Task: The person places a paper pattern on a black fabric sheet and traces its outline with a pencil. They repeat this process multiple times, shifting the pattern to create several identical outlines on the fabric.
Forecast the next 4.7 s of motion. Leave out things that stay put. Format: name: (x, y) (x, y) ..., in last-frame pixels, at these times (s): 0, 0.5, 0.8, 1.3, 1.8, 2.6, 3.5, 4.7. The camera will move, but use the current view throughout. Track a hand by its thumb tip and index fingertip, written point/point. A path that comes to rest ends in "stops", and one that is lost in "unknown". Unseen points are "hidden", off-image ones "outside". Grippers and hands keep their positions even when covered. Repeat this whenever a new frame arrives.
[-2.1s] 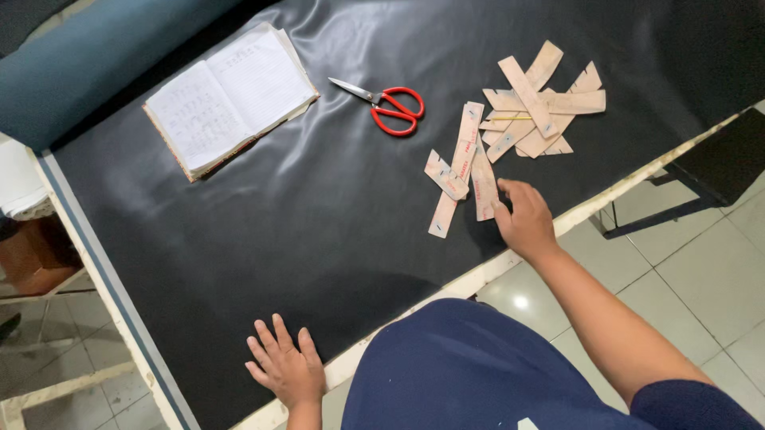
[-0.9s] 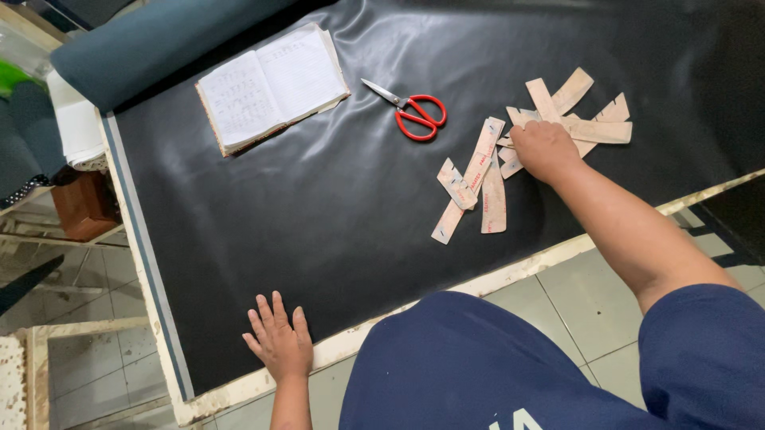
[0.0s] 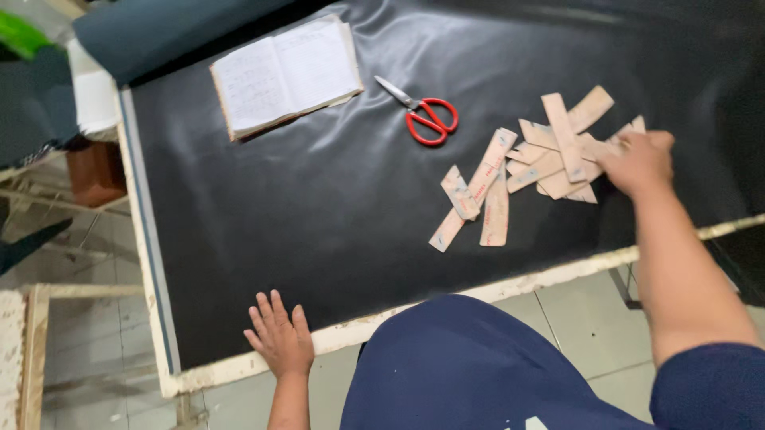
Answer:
notched beige paper pattern: (574, 143) (599, 138) (524, 147) (390, 163) (321, 149) (306, 144) (338, 222) (242, 279)
left hand: (298, 308)/(272, 292) (307, 306)/(281, 292) (311, 308)/(283, 293) (318, 318)/(292, 304) (325, 332)/(300, 317) (328, 339)/(302, 322) (327, 302)/(305, 287) (249, 320)/(244, 304)
right hand: (599, 154)/(619, 136) (601, 161)/(621, 158) (599, 136)/(614, 133) (433, 180)/(430, 181) (362, 170)/(362, 169) (349, 166)/(349, 167) (399, 225)/(398, 214) (347, 285)/(342, 265)

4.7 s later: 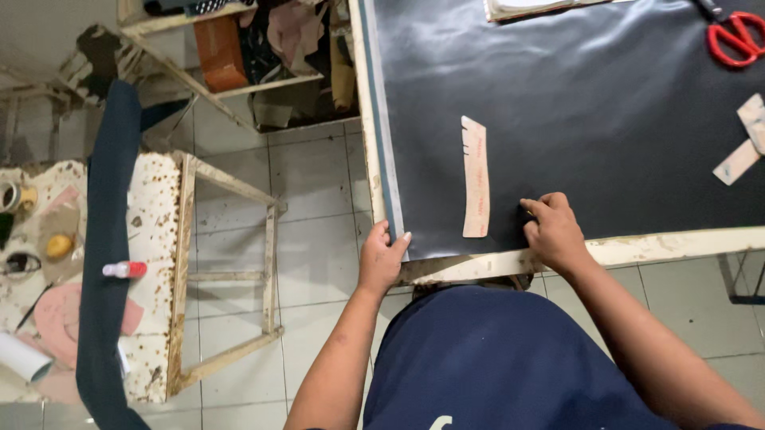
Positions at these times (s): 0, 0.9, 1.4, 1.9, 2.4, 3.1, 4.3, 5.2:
notched beige paper pattern: (476, 178) (476, 178) (476, 178) (476, 178) (476, 178) (472, 181) (469, 178) (448, 183)
thin yellow pencil: hidden hidden hidden hidden (496, 215) (478, 220) (486, 213) (471, 209)
left hand: (408, 236)/(395, 221) (396, 237)/(393, 223) (396, 241)/(382, 223) (390, 243)/(374, 224) (381, 244)/(371, 228) (371, 246)/(363, 233) (380, 246)/(369, 235) (401, 241)/(386, 223)
right hand: (528, 218)/(522, 196) (534, 215)/(533, 199) (533, 219)/(532, 202) (529, 223)/(528, 206) (493, 219)/(486, 194) (470, 226)/(467, 190) (473, 223)/(468, 186) (463, 217)/(464, 183)

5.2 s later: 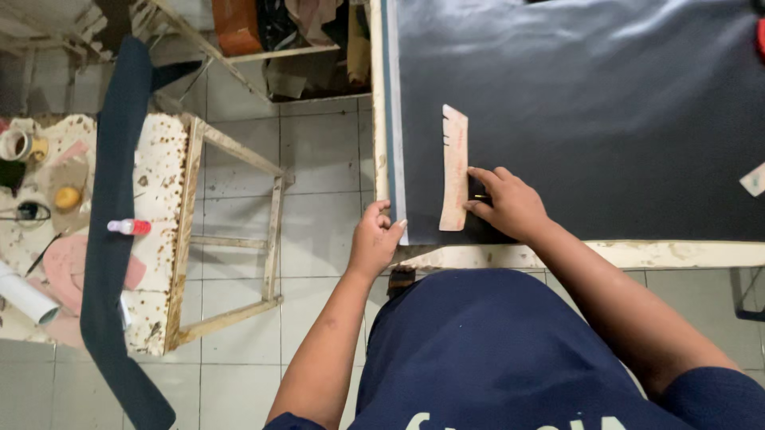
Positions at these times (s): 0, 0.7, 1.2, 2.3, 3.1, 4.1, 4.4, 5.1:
notched beige paper pattern: (455, 168) (440, 175) (438, 173) (432, 177) (434, 177) (432, 177) (433, 177) (444, 174)
thin yellow pencil: (477, 197) (464, 205) (465, 205) (464, 206) (465, 208) (463, 210) (464, 210) (440, 217)
left hand: (403, 224)/(390, 204) (410, 222)/(397, 205) (404, 224)/(391, 203) (424, 223)/(427, 191) (425, 224)/(428, 192) (425, 224)/(427, 193) (428, 221)/(438, 208) (488, 250)/(482, 237)
right hand: (468, 205)/(473, 170) (457, 213)/(456, 177) (455, 221)/(453, 176) (449, 226)/(448, 182) (449, 227)/(449, 183) (448, 227)/(448, 184) (454, 227)/(453, 186) (439, 225)/(437, 224)

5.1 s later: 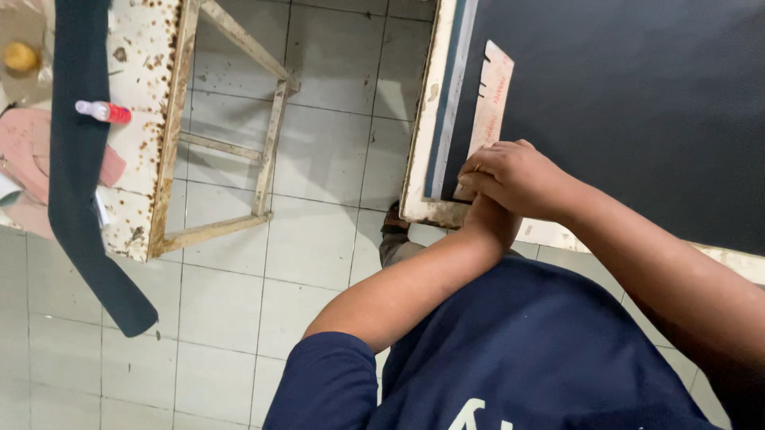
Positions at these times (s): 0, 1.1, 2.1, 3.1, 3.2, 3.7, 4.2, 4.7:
thin yellow pencil: (473, 171) (494, 82) (493, 64) (496, 33) (502, 29) (525, 58) (494, 172) (487, 203)
left hand: (507, 212)/(503, 197) (510, 159)/(483, 122) (489, 142)/(488, 113) (477, 154)/(488, 132) (478, 154)/(489, 131) (480, 149)/(491, 120) (473, 170)/(482, 134) (476, 173)/(484, 133)
right hand: (471, 180)/(466, 177) (489, 81)/(494, 85) (490, 63)/(493, 60) (494, 34)/(497, 30) (497, 27)/(500, 23) (525, 52)/(528, 49) (503, 173)/(502, 169) (494, 210)/(491, 202)

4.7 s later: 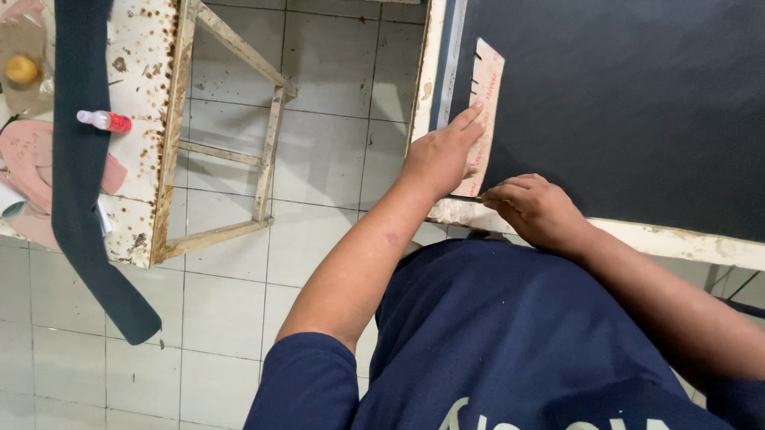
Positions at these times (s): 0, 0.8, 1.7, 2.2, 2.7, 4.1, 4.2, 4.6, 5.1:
notched beige paper pattern: (482, 117) (476, 119) (526, 132) (507, 130) (502, 124) stops
thin yellow pencil: (484, 199) (520, 140) (554, 117) hidden hidden hidden hidden hidden hidden
left hand: (472, 170)/(479, 130) (467, 169)/(466, 112) (462, 153)/(467, 117) (476, 182)/(487, 124) (474, 179)/(489, 123) (474, 181)/(489, 127) (474, 181)/(490, 128) (474, 179)/(488, 143) (497, 178)/(490, 145)
right hand: (491, 206)/(488, 198) (511, 138)/(497, 131) (534, 122)/(536, 114) (508, 194)/(524, 142) (503, 190)/(518, 136) (498, 192)/(515, 140) (498, 192)/(515, 140) (499, 192)/(514, 142) (505, 119)/(505, 115)

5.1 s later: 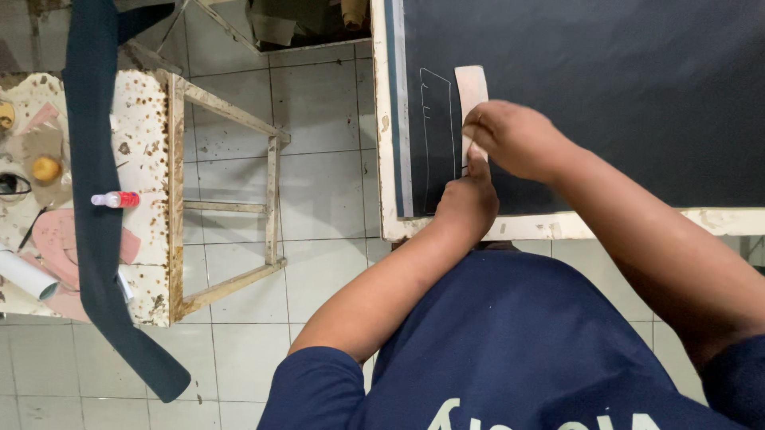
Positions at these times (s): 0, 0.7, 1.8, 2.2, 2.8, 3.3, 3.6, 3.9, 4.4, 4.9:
thin yellow pencil: hidden hidden (494, 61) (498, 168) (484, 212) (477, 200) (476, 190) (478, 170) (475, 159) hidden
left hand: (482, 186)/(470, 156) (484, 183)/(479, 174) (480, 180)/(480, 153) (473, 180)/(473, 149) (475, 185)/(479, 143) (472, 167)/(479, 144) (467, 158)/(476, 146) (468, 144)/(478, 144) (463, 142)/(472, 150) (458, 159)/(465, 147)
right hand: (471, 132)/(473, 128) (465, 85)/(466, 83) (495, 58)/(497, 55) (502, 172)/(503, 166) (491, 218)/(484, 208) (479, 207)/(478, 200) (479, 193)/(479, 187) (481, 173)/(481, 168) (476, 161)/(477, 159) (508, 163)/(499, 171)

